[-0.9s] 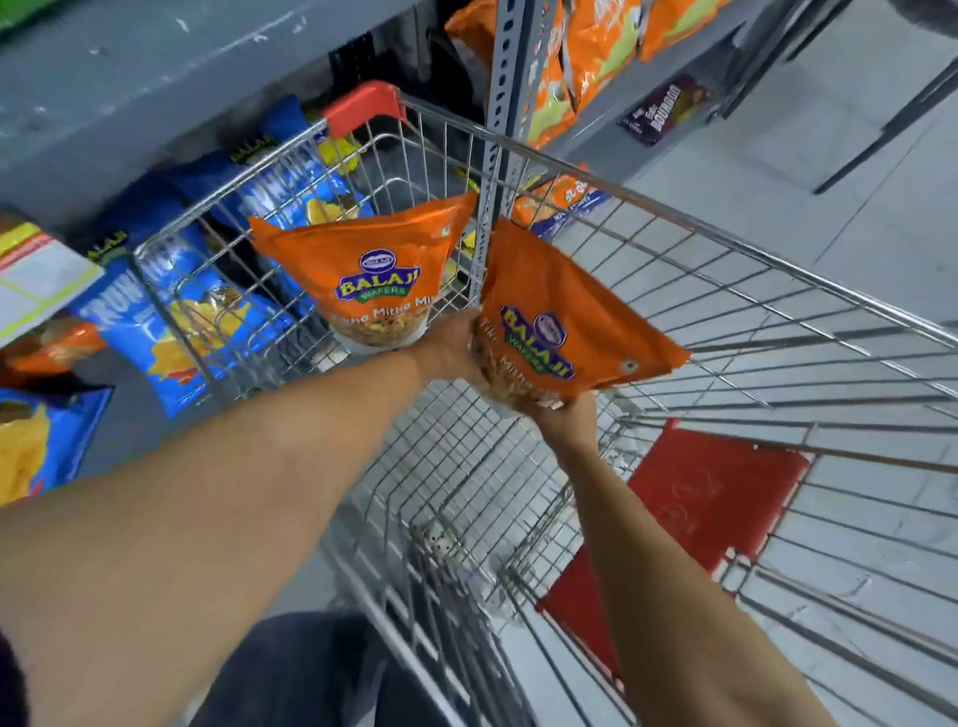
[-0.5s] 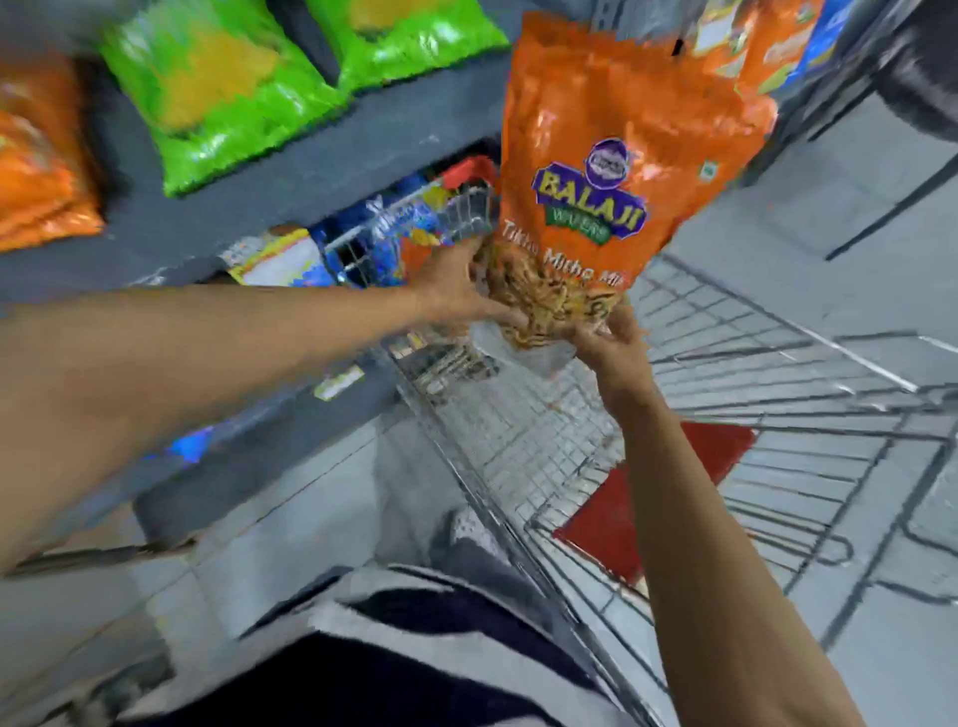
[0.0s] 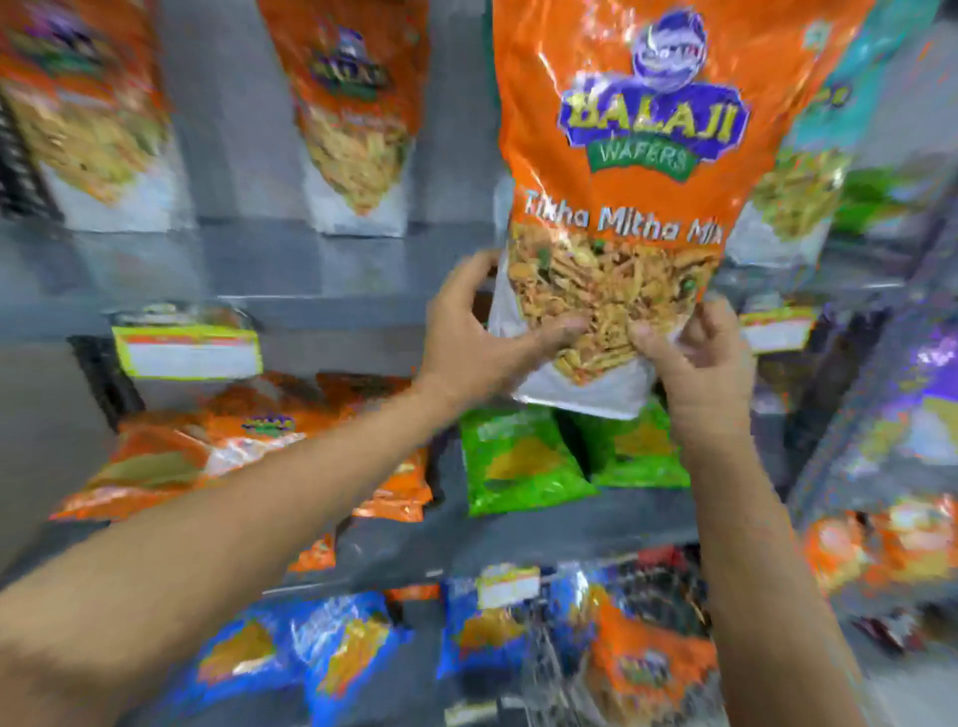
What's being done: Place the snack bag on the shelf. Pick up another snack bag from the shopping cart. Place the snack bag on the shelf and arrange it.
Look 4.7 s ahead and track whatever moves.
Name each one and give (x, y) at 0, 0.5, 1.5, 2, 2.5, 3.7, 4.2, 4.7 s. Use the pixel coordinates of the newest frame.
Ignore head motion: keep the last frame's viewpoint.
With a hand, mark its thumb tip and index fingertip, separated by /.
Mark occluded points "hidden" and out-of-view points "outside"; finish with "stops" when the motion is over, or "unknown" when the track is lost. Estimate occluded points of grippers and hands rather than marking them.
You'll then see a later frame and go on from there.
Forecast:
orange Balaji Tikha Mitha Mix snack bag: (636, 187) (395, 105) hidden hidden hidden (406, 103) stops
orange Balaji Tikha Mitha Mix snack bag: (644, 670) (644, 670) (644, 670) (640, 676) (674, 659) outside (106, 77) (14, 68)
left hand: (579, 316)/(531, 274) (393, 201)/(364, 175) (639, 639)/(616, 629) (589, 660)/(604, 669) (649, 704)/(622, 673) (78, 106)/(50, 75) (73, 161)/(44, 135) (8, 167)/(5, 156)
right hand: (633, 318)/(653, 302) (419, 195)/(434, 182) (700, 683)/(685, 704) (637, 713)/(647, 687) outside/(680, 709) (129, 98)/(175, 120) (172, 160)/(216, 164) (101, 196)/(114, 168)

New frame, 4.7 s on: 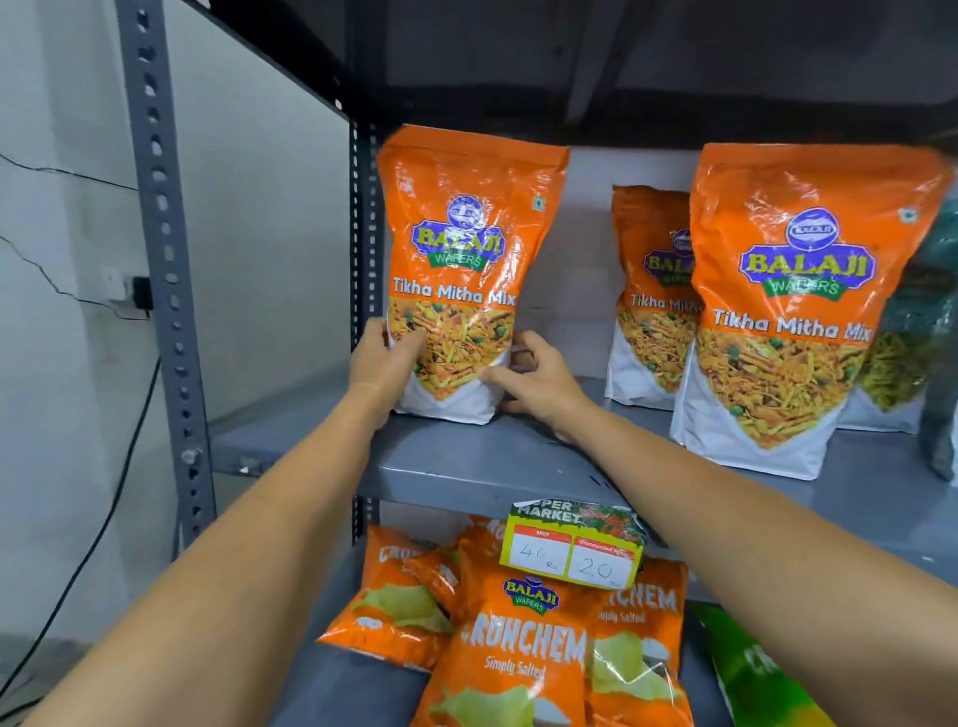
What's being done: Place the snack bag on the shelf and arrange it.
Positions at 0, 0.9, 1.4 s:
orange Balaji Tikha Mitha Mix snack bag: (793, 310) (781, 311) (720, 307)
left hand: (417, 341)/(411, 330) (769, 411)/(681, 359) (722, 390)/(652, 363)
right hand: (476, 368)/(492, 347) (821, 400)/(836, 401) (744, 407)/(735, 388)

